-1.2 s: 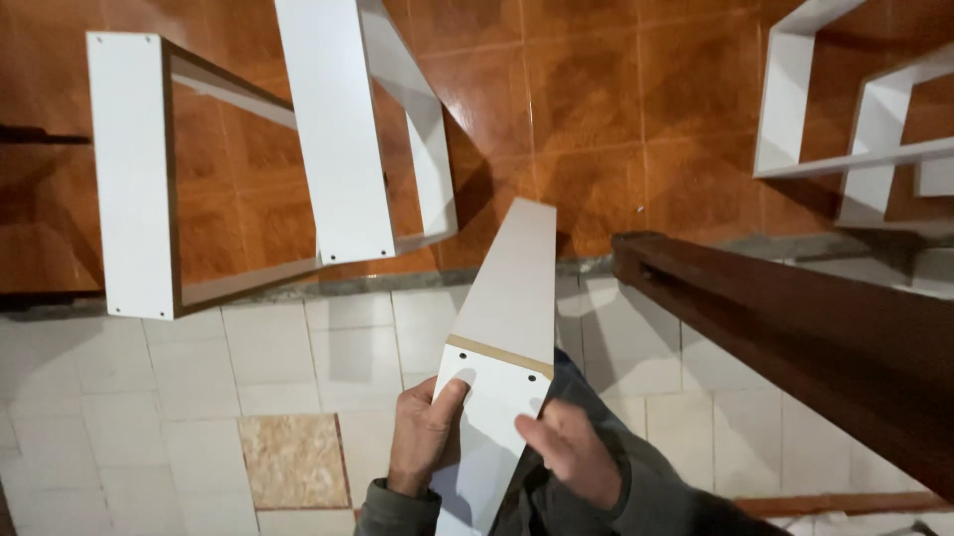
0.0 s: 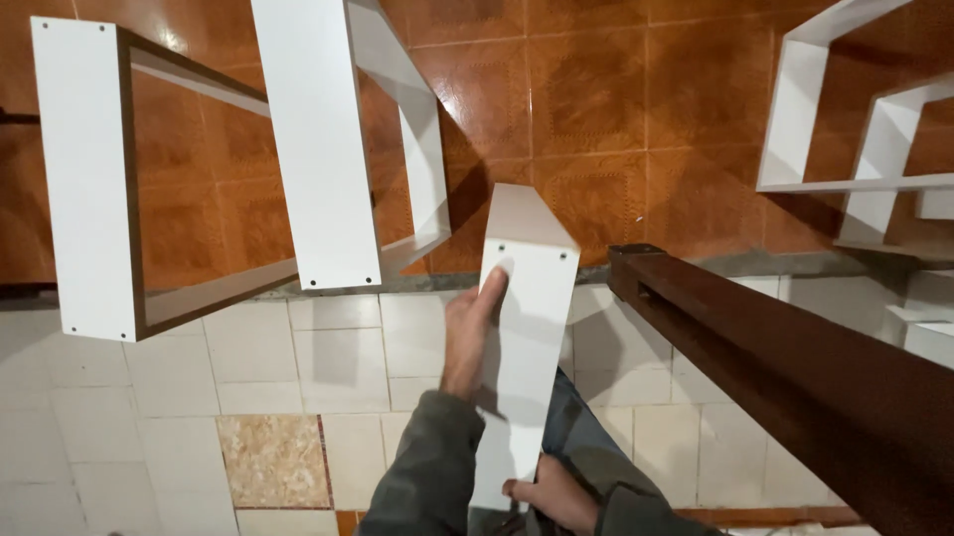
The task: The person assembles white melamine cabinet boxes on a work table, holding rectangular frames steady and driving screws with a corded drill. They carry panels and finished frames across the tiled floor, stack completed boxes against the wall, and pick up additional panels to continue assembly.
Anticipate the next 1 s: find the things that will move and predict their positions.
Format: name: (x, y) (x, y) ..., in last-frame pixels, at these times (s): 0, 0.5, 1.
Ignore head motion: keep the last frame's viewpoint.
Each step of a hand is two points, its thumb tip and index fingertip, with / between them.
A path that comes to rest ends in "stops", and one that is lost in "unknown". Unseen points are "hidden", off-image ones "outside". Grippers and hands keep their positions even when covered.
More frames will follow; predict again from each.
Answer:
white rectangular cabinet frame: (525, 350) (537, 266) (533, 126)
left hand: (498, 276)/(513, 290) (524, 186)/(520, 185) (468, 274)/(450, 252)
right hand: (506, 480)/(501, 463) (537, 367)/(537, 357) (544, 227)/(551, 217)

